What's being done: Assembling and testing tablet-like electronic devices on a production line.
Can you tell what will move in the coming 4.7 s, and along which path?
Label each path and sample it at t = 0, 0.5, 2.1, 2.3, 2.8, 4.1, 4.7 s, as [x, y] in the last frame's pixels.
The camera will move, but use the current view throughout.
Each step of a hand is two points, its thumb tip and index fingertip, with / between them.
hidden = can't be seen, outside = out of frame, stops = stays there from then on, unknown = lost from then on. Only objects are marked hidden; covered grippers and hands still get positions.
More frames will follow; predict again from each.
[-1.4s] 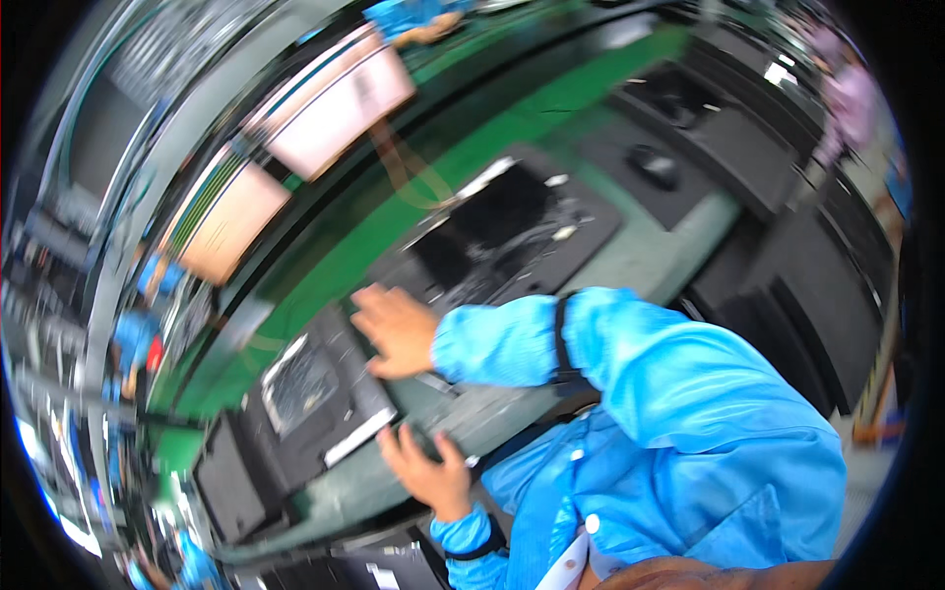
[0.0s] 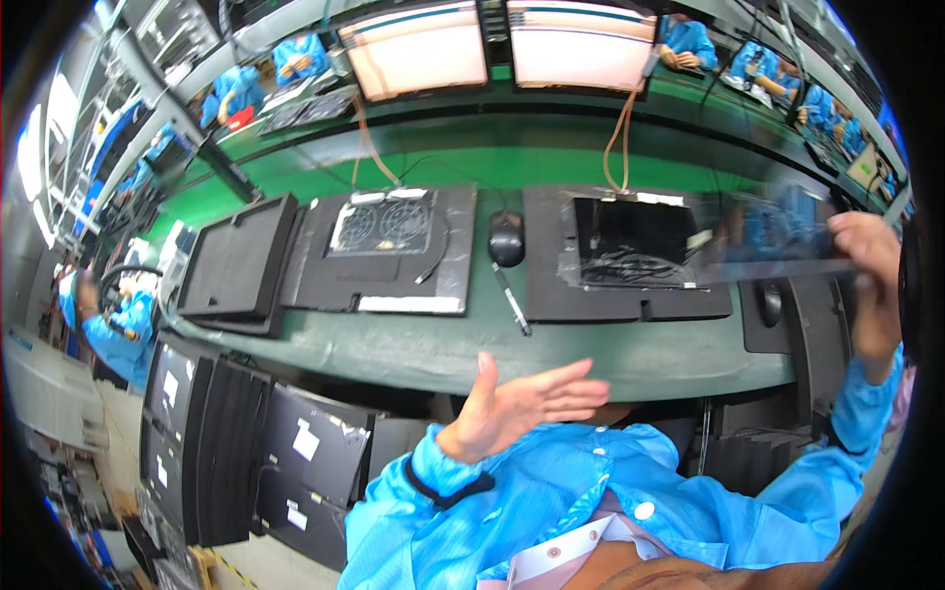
black tablet display panel: [768, 233] [325, 380] [388, 247] stops
black marker pen: [511, 299] [511, 299] [511, 299] [511, 299] hidden [303, 465] [316, 467]
left hand: [491, 360]/[582, 367] [326, 409]/[329, 386] [401, 286]/[404, 301] [387, 282]/[349, 265] [357, 330]/[331, 314] [380, 517]/[323, 504] [378, 523]/[322, 510]
right hand: [858, 272]/[848, 246] [438, 287]/[430, 275] [446, 280]/[469, 232] [449, 287]/[472, 237] [511, 302]/[511, 289] [295, 477]/[300, 477] [308, 469]/[300, 462]

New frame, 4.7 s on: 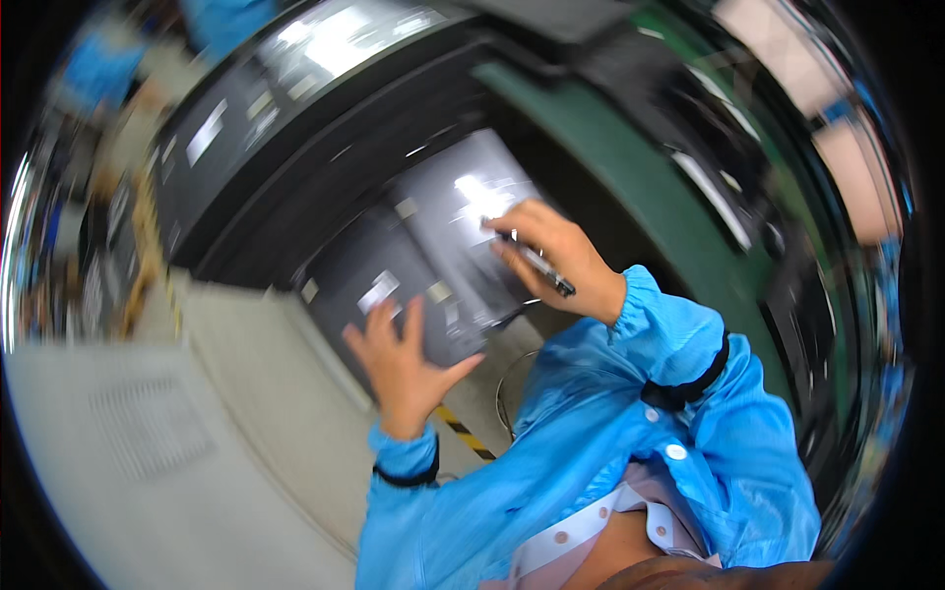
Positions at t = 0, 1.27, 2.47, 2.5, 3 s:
black marker pen: [532, 260] [734, 267] stops
black foam tray: hidden [852, 379] [655, 302] [655, 302] hidden
left hand: [473, 360]/[418, 302] [702, 437]/[709, 354] [743, 352]/[758, 327] [755, 361]/[775, 336] [752, 385]/[768, 380]
right hand: [501, 251]/[497, 235] [790, 512]/[806, 505] [801, 399]/[806, 385] [807, 404]/[812, 393] [837, 451]/[831, 450]

